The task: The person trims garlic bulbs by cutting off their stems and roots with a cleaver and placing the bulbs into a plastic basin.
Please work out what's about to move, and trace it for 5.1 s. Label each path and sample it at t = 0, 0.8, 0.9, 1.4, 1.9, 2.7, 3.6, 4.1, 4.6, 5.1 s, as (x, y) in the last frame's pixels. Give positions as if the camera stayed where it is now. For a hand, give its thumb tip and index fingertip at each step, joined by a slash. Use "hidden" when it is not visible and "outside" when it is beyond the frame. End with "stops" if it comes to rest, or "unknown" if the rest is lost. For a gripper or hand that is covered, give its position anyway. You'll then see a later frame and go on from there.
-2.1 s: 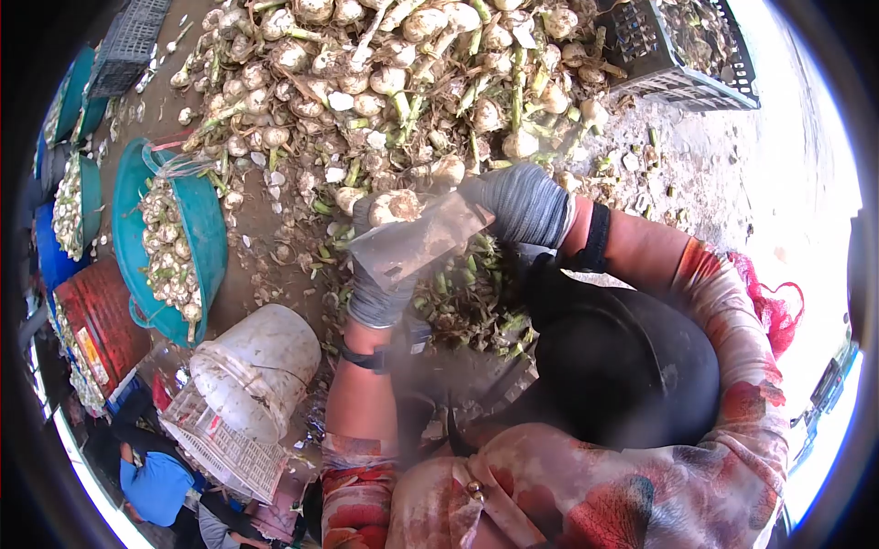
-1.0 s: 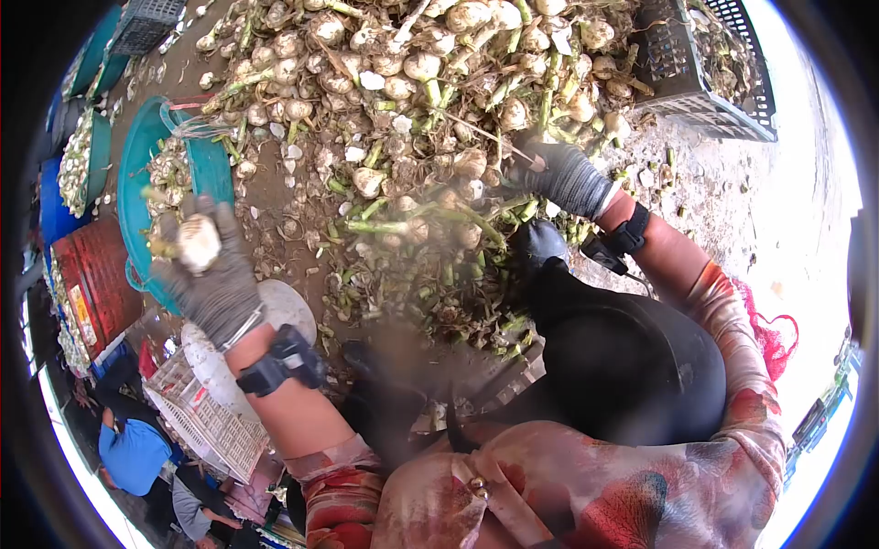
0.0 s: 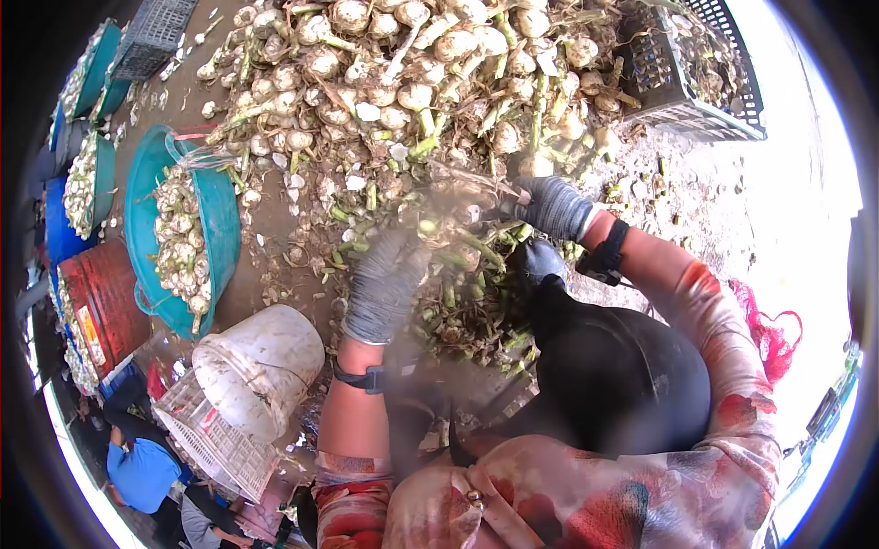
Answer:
steel cleaver: (474, 180) (458, 157) (463, 136) (488, 149) (475, 135) (453, 262) (491, 166) (448, 243) (465, 254) (467, 134)
garlic bulb: (409, 220) (473, 192) hidden hidden hidden hidden hidden hidden hidden hidden
garlic bulb: hidden hidden hidden (469, 184) (459, 204) (443, 227) hidden hidden hidden hidden
garlic bulb: (466, 187) (466, 187) (466, 187) (466, 187) (466, 187) (466, 187) (469, 186) (447, 202) (458, 219) (467, 215)
left hand: (426, 252)/(421, 228) (475, 208)/(456, 186) (456, 211)/(430, 192) (481, 220)/(464, 195) (479, 212)/(464, 188) (469, 263)/(449, 224) (465, 193)/(455, 171) (466, 244)/(456, 211) (474, 248)/(453, 213) (478, 232)/(438, 184)
right hand: (492, 211)/(504, 202) (479, 192)/(493, 187) (488, 190)/(499, 190) (509, 203)/(518, 195) (488, 206)/(487, 207) (511, 230)/(498, 215) (529, 199)/(534, 185) (516, 235)/(510, 223) (524, 225)/(512, 202) (479, 222)/(471, 196)

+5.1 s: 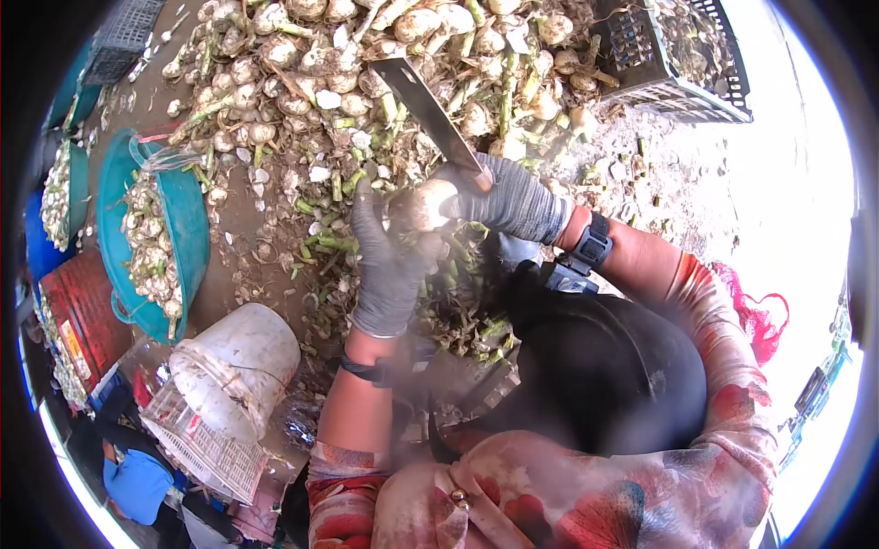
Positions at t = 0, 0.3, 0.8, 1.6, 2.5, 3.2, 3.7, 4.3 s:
steel cleaver: (427, 117) (393, 225) (505, 100) (450, 139) (375, 256) (391, 136) (402, 243) (476, 139)
garlic bulb: hidden hidden hidden hidden (348, 236) (392, 204) (394, 203) (255, 260)
left hand: (440, 222)/(398, 171) (428, 214)/(431, 197) (214, 218)/(227, 200) (171, 376)/(149, 377) (389, 267)/(364, 234) (410, 225)/(393, 191) (404, 223)/(440, 215) (263, 262)/(254, 240)
right hand: (442, 211)/(435, 183) (455, 239)/(446, 190) (522, 154)/(536, 149) (474, 186)/(475, 166) (437, 258)/(424, 227) (432, 221)/(425, 211) (484, 221)/(467, 195) (511, 161)/(516, 150)

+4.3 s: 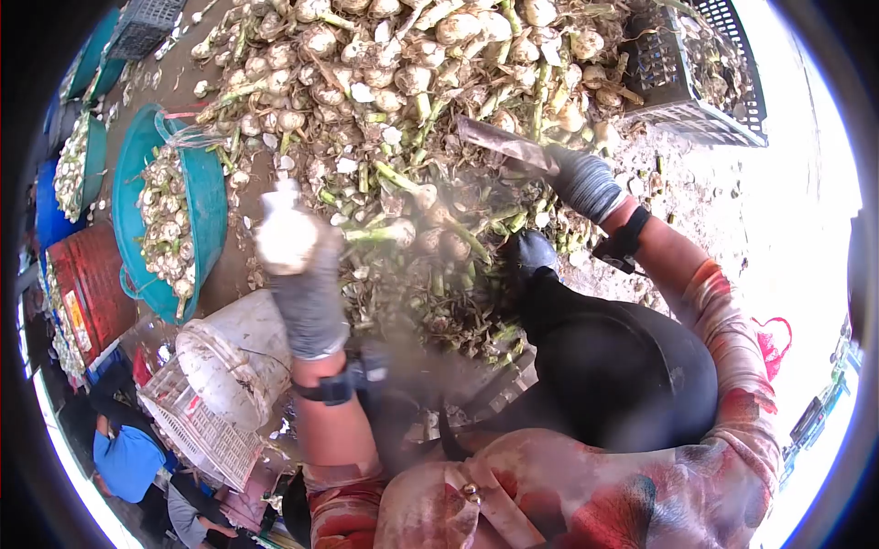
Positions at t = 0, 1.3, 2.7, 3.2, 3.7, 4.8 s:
steel cleaver: (504, 144) (499, 157) (476, 211) (487, 161) (451, 140) (491, 151)
garlic bulb: hidden hidden hidden (445, 240) (438, 191) (333, 195)
left hand: (295, 243)/(286, 220) (454, 214)/(429, 190) (447, 227)/(446, 211) (457, 227)/(456, 203) (466, 201)/(452, 170) (342, 223)/(329, 193)
right hand: (537, 169)/(542, 158) (535, 185)/(534, 175) (520, 230)/(523, 212) (505, 211)/(509, 197) (479, 203)/(492, 206) (526, 188)/(538, 175)

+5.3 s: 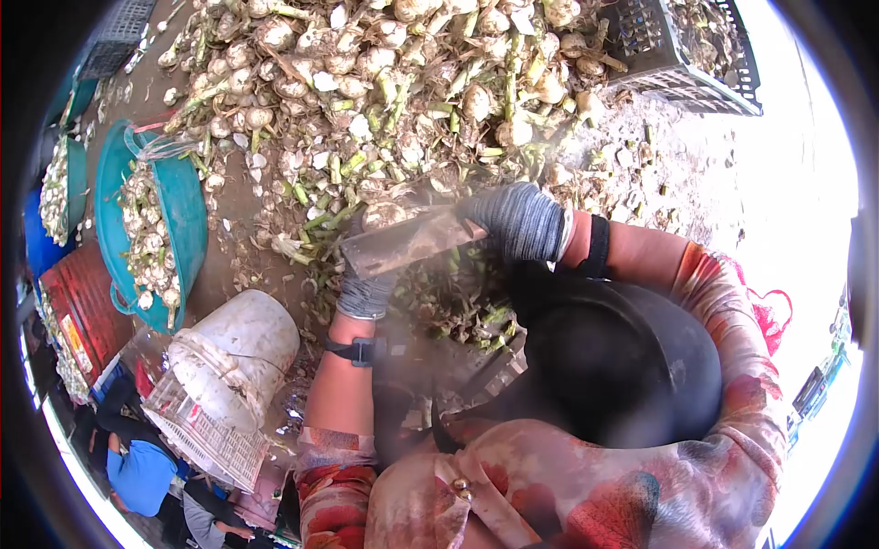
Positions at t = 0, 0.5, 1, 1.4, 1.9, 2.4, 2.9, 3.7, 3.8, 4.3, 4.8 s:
steel cleaver: (409, 242) (425, 247) (418, 125) (397, 242) (467, 125) (453, 156) (399, 240) (414, 118) (389, 180) (466, 123) (452, 163)
garlic bulb: (385, 217) (401, 218) (437, 202) (416, 201) (123, 282) hidden hidden hidden hidden hidden hidden
garlic bulb: hidden hidden hidden hidden (357, 251) (373, 225) (389, 199) (433, 199) (436, 214) (109, 261) hidden
left hand: (402, 238)/(379, 208) (439, 248)/(424, 209) (436, 219)/(396, 176) (439, 220)/(443, 209) (140, 297)/(159, 245) (381, 211)/(355, 189) (403, 235)/(404, 216) (413, 194)/(411, 166) (408, 187)/(428, 171) (151, 263)/(168, 231) (367, 233)/(347, 216)
right hand: (484, 231)/(470, 214) (490, 209)/(480, 194) (445, 220)/(426, 177) (468, 238)/(457, 199) (508, 168)/(511, 165) (498, 190)/(507, 182) (476, 221)/(460, 203) (441, 212)/(437, 173) (446, 226)/(442, 182) (502, 172)/(509, 166) (493, 195)/(505, 187)

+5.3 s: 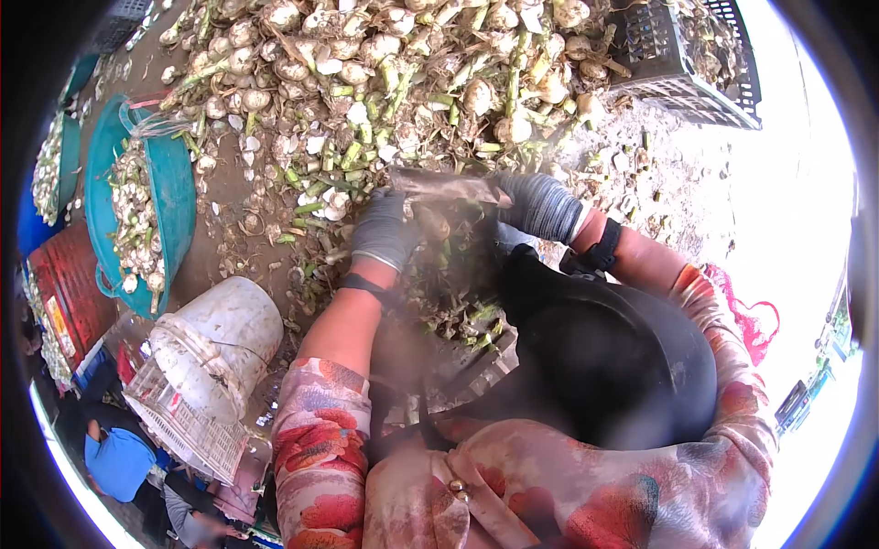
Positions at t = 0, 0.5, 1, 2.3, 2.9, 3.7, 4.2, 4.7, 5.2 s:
steel cleaver: (445, 187) (446, 131) (426, 144) (416, 90) (399, 229) (458, 161) (420, 243) (427, 239) (434, 116)
garlic bulb with long stalk: (282, 198) (203, 174) (117, 380) hidden hidden hidden hidden hidden hidden
garlic bulb: hidden hidden hidden hidden hidden (433, 225) (429, 200) (427, 197) (442, 187)
left hand: (413, 214)/(398, 193) (135, 216)/(130, 219) (103, 362)/(101, 357) (434, 175)/(411, 144) (422, 214)/(421, 194) (426, 230)/(388, 199) (450, 222)/(426, 181) (458, 217)/(419, 178) (463, 204)/(422, 161)
right hand: (491, 208)/(491, 187) (473, 182)/(476, 166) (458, 189)/(464, 174) (430, 171)/(431, 178) (497, 218)/(460, 186) (511, 183)/(514, 175) (492, 237)/(480, 219) (499, 224)/(488, 201) (454, 209)/(449, 182)

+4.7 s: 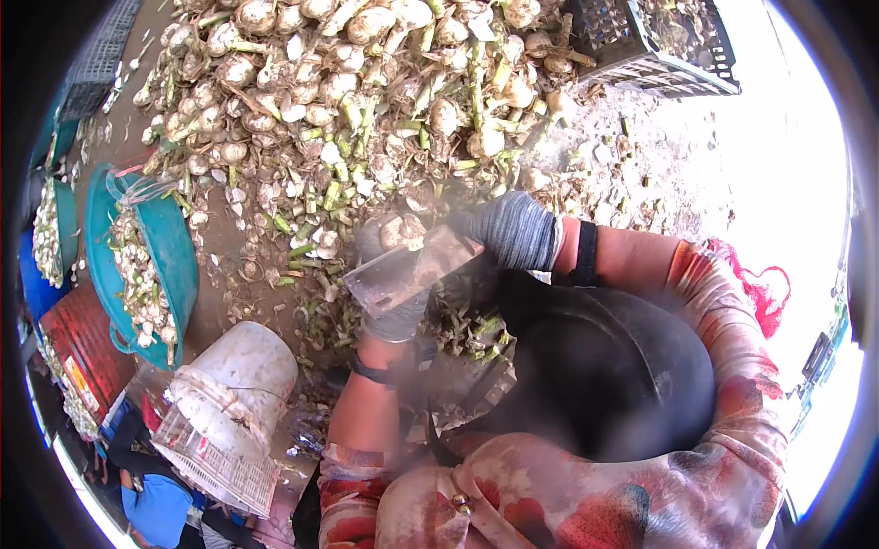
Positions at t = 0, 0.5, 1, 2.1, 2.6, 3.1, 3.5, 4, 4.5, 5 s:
steel cleaver: (412, 270) (394, 152) (439, 173) (394, 248) (522, 147) (579, 110) (512, 169) (529, 132) (468, 190) (418, 210)
garlic bulb: hidden hidden hidden (373, 216) (114, 358) hidden hidden hidden hidden hidden
garlic bulb: hidden hidden hidden hidden hidden hidden hidden (497, 212) (412, 264) (223, 376)
left hand: (436, 247)/(392, 215) (432, 238)/(387, 202) (407, 235)/(399, 229) (402, 241)/(388, 210) (117, 352)/(119, 318) (474, 225)/(479, 196) (333, 279)/(318, 256) (471, 219)/(477, 183) (393, 243)/(409, 241) (193, 372)/(192, 355)
right hand: (480, 244)/(466, 224) (428, 242)/(422, 213) (477, 202)/(485, 182) (471, 222)/(454, 210) (549, 184)/(554, 168) (548, 143)/(553, 144) (528, 193)/(530, 170) (518, 196)/(513, 184) (499, 212)/(499, 193) (463, 220)/(465, 199)

